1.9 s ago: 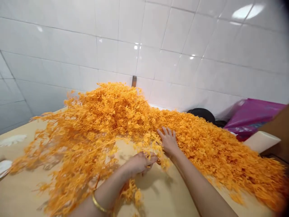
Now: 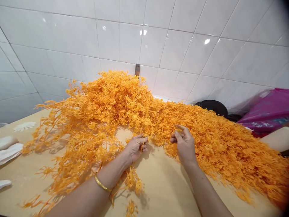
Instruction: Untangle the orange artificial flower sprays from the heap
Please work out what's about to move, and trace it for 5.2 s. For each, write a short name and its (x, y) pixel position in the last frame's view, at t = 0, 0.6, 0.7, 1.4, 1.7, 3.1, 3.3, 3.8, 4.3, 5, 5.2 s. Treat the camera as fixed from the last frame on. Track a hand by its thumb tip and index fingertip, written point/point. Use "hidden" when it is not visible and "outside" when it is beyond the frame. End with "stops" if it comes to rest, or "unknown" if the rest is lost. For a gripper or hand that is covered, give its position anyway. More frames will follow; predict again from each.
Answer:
orange artificial flower spray: (144, 143) (146, 146) (147, 144) (152, 142) (148, 143) (153, 142) (154, 145) (157, 143) (153, 145) (155, 147) (153, 145)
left hand: (150, 140)/(144, 139) (153, 141)/(150, 143) (151, 137)/(150, 141) (159, 144)/(154, 147) (153, 141)/(148, 144) (152, 140)/(149, 140) (155, 143)/(154, 143) (155, 141)/(156, 143) (159, 147)/(155, 147) (161, 147)/(153, 150) (157, 143)/(154, 145)
right hand: (176, 131)/(176, 128) (154, 144)/(151, 142) (158, 140)/(157, 140) (180, 129)/(180, 138) (189, 128)/(187, 130) (167, 134)/(166, 139) (158, 138)/(156, 144) (175, 132)/(175, 140) (160, 139)/(159, 145) (157, 138)/(161, 147) (157, 139)/(159, 146)

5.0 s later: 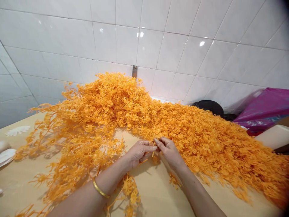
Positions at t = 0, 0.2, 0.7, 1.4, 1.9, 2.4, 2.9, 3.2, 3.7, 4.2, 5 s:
orange artificial flower spray: (153, 148) (151, 146) (154, 142) (150, 141) (154, 142) (154, 142) (146, 141) (148, 138) (155, 142) (154, 143) (154, 148)
left hand: (158, 147)/(151, 151) (155, 144)/(152, 146) (155, 141)/(153, 146) (151, 138)/(149, 144) (155, 143)/(151, 151) (157, 142)/(154, 148) (152, 143)/(148, 149) (150, 141)/(151, 139) (155, 147)/(155, 148) (154, 148)/(156, 148) (156, 153)/(157, 152)
right hand: (155, 139)/(159, 147) (155, 140)/(156, 147) (162, 136)/(163, 142) (165, 132)/(163, 137) (164, 132)/(164, 137) (166, 131)/(166, 136) (197, 128)/(195, 134) (175, 130)/(177, 125) (165, 131)/(166, 139) (174, 128)/(174, 129) unknown

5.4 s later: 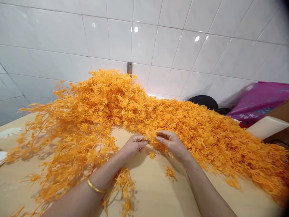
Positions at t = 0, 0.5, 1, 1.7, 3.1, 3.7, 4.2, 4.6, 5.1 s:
orange artificial flower spray: (150, 141) (147, 140) (150, 142) (148, 144) (144, 145) (144, 146) (144, 148) (146, 148) (144, 148)
left hand: (150, 144)/(150, 146) (143, 130)/(148, 135) (151, 141)/(149, 133) (153, 142)/(151, 148) (146, 137)/(143, 138) (144, 136)/(143, 139) (145, 137)/(144, 146) (145, 133)/(148, 144) (146, 134)/(148, 142)
right hand: (156, 139)/(154, 137) (154, 139)/(158, 140) (154, 136)/(156, 138) (190, 123)/(191, 124) (151, 137)/(152, 135) (148, 140)/(146, 141) (146, 141)/(143, 135) (148, 139)/(146, 139) (177, 125)/(177, 127)

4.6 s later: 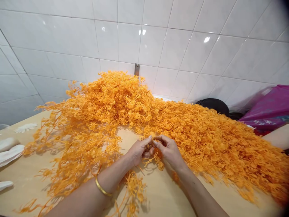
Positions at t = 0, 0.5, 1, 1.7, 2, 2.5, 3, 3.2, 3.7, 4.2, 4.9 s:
orange artificial flower spray: (153, 151) (150, 150) (154, 150) (151, 152) (149, 154) (147, 153) (153, 151) (154, 152) (152, 151) (152, 150) (152, 153)
left hand: (151, 135)/(154, 147) (153, 137)/(154, 144) (160, 145)/(155, 153) (153, 139)/(152, 138) (146, 136)/(148, 136) (144, 135)/(144, 134) (149, 137)/(151, 138) (153, 140)/(154, 142) (150, 135)/(149, 143) (153, 137)/(148, 143) (157, 143)/(153, 147)
right hand: (155, 141)/(153, 141) (185, 128)/(185, 131) (157, 137)/(157, 140) (153, 141)/(153, 145) (151, 144)/(152, 149) (149, 143)/(152, 149) (159, 137)/(159, 135) (156, 138)/(156, 140) (181, 128)/(181, 131) (162, 134)/(162, 136) (180, 129)/(180, 127)

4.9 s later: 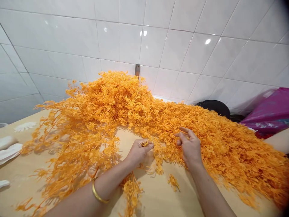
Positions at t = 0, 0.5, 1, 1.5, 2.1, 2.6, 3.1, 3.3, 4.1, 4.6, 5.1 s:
orange artificial flower spray: (151, 154) (153, 152) (152, 151) (152, 155) (147, 152) (154, 149) (164, 145) (166, 144) (153, 158) (145, 162) (146, 168)
left hand: (156, 144)/(152, 148) (159, 147)/(151, 153) (158, 147)/(155, 150) (157, 144)/(154, 152) (151, 137)/(155, 136) (152, 140)/(153, 131) (137, 128)/(138, 133) (144, 132)/(143, 139) (151, 141)/(155, 134) (150, 141)/(153, 135) (156, 148)/(160, 146)
right hand: (180, 129)/(179, 128) (155, 138)/(155, 143) (165, 134)/(163, 126) (172, 131)/(172, 134) (150, 150)/(148, 147) (169, 132)/(166, 136) (209, 127)/(201, 130) (211, 128)/(204, 131) (199, 138)/(190, 138) (164, 184)/(163, 164) (181, 173)/(178, 163)

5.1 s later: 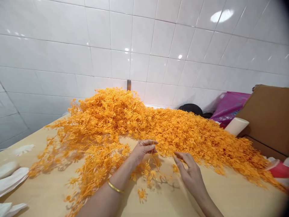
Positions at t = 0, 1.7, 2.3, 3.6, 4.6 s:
orange artificial flower spray: hidden (151, 171) (151, 171) (151, 171) (166, 105)
tangled clump of orange flower sprays: (99, 167) (99, 167) (93, 182) (99, 146) (91, 151)
left hand: (156, 146)/(158, 144) (160, 140)/(162, 142) (117, 168)/(118, 153) (127, 152)/(126, 142) (122, 155)/(121, 147)

